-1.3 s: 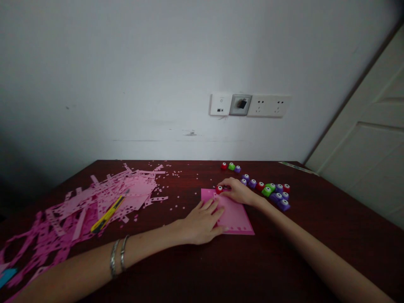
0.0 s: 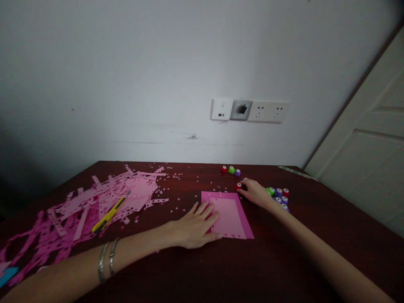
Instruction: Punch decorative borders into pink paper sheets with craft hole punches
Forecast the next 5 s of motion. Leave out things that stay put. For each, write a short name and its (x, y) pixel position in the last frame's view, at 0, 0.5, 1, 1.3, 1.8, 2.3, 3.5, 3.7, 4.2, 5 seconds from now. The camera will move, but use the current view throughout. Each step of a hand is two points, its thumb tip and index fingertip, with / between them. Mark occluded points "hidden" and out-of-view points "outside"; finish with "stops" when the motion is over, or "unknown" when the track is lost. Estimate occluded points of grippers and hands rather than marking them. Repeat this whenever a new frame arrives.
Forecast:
red craft punch: (224, 170) (224, 170) (224, 170) (224, 168) (223, 167) (220, 176) (218, 193) stops
right hand: (238, 189)/(239, 188) (236, 175)/(236, 173) (226, 171)/(227, 170) (224, 172)/(226, 172) (225, 170)/(225, 170) (222, 179)/(222, 181) (222, 196)/(219, 192) (227, 196)/(226, 193) (230, 204)/(229, 199) (228, 198)/(229, 202)

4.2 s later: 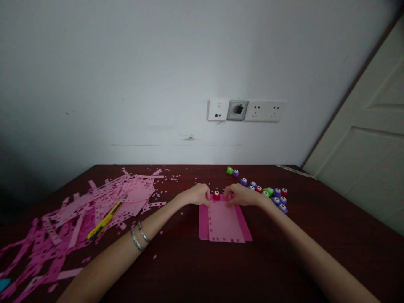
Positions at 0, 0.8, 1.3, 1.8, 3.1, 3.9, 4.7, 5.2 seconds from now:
light pink paper sheet: (224, 221) (221, 220) (220, 218) (220, 218) (220, 213) stops
left hand: (210, 206)/(208, 204) (208, 204)/(206, 204) (208, 201)/(204, 202) (206, 199)/(205, 201) (216, 189)/(210, 194) (217, 197)/(211, 197) (212, 194)/(212, 197) (217, 194)/(211, 197)
right hand: (228, 205)/(227, 201) (226, 200)/(227, 204) (227, 200)/(227, 202) (228, 199)/(227, 201) (219, 188)/(225, 197) (219, 194)/(224, 197) stops

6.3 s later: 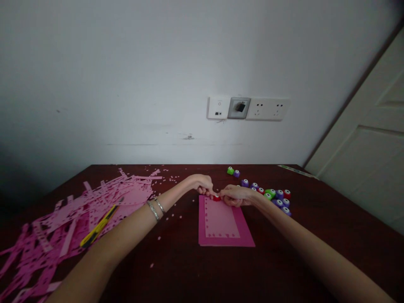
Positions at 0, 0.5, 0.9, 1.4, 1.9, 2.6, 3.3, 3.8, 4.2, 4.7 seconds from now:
red craft punch: (217, 198) (217, 198) (217, 197) (217, 197) (217, 196) (217, 195) (216, 195) (216, 195) (217, 194) (223, 189)
light pink paper sheet: (221, 217) (221, 217) (226, 220) (226, 219) (226, 219) hidden hidden (226, 220) (226, 220) (228, 224)
left hand: (217, 198)/(212, 198) (213, 195)/(212, 199) (221, 218)/(217, 203) unknown
right hand: (219, 195)/(229, 200) (219, 196)/(229, 202) (220, 194)/(223, 193) (221, 199)/(215, 195) (221, 198)/(216, 195) (220, 197)/(215, 194) (221, 196)/(215, 194) (221, 197)/(216, 193) (222, 195)/(216, 191) (224, 191)/(223, 188)

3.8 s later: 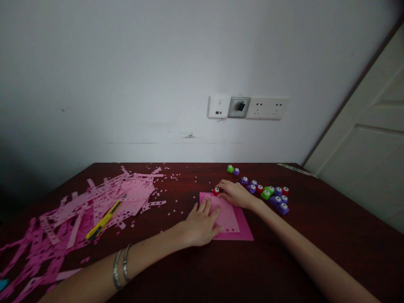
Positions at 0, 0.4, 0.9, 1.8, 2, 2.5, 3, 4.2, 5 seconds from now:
red craft punch: (216, 192) (217, 190) (223, 186) (233, 187) (233, 187) (233, 187) (233, 187) hidden hidden
purple craft punch: (236, 172) (236, 172) (236, 172) (236, 172) (236, 172) (236, 171) (236, 166) (218, 193) (218, 193)
left hand: (224, 228)/(220, 207) (223, 228)/(220, 207) (228, 235)/(222, 211) (224, 223)/(218, 198) (213, 191)/(210, 181) (221, 173)/(224, 172) (224, 169)/(224, 169) (211, 203)/(209, 199) (207, 201)/(206, 202)
right hand: (221, 194)/(216, 190) (222, 192)/(216, 188) (224, 188)/(223, 185) (234, 190)/(234, 190) (235, 182)/(234, 179) (237, 173)/(239, 172) (236, 169)/(238, 169) (222, 196)/(218, 192) (228, 201)/(227, 202)

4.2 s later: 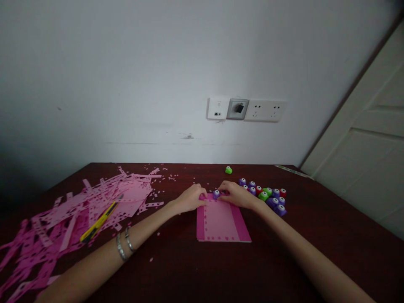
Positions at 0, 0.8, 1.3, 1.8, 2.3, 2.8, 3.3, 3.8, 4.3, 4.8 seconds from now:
light pink paper sheet: (220, 221) (217, 221) (215, 219) (215, 216) stops
left hand: (209, 204)/(207, 201) (205, 202)/(204, 203) (203, 200)/(205, 201) (202, 197)/(205, 198) (202, 194)/(205, 196) (207, 187)/(205, 190) (219, 193)/(212, 195) (217, 196)/(212, 196) (215, 195)/(212, 196) (213, 195)/(212, 197)
right hand: (220, 197)/(216, 193) (226, 203)/(225, 204) (227, 198)/(227, 202) (227, 195)/(227, 200) (226, 195)/(225, 200) (222, 190)/(225, 195) (218, 193)/(225, 199) (218, 194)/(226, 197) (218, 195)/(230, 197) (224, 190)/(223, 185)

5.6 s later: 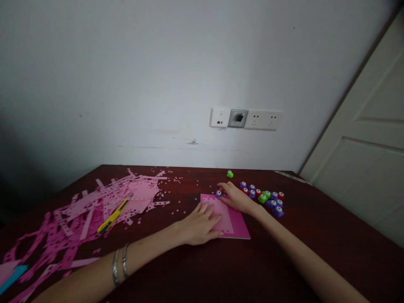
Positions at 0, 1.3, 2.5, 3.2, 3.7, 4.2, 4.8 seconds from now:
purple craft punch: (218, 194) (252, 210) stops
green craft punch: (230, 174) (230, 174) (227, 154) (222, 168) (217, 189) (217, 195) (217, 196)
left hand: (223, 234)/(222, 216) (221, 179)/(220, 176) (228, 158)/(226, 155) (221, 173)/(225, 170) (216, 193)/(217, 190) (217, 197)/(215, 196) (209, 201)/(207, 200)
right hand: (222, 197)/(217, 186) (245, 178)/(245, 176) (230, 157)/(227, 153) (224, 172)/(221, 168) (220, 193)/(216, 188) (221, 196)/(216, 195) (232, 196)/(229, 198)

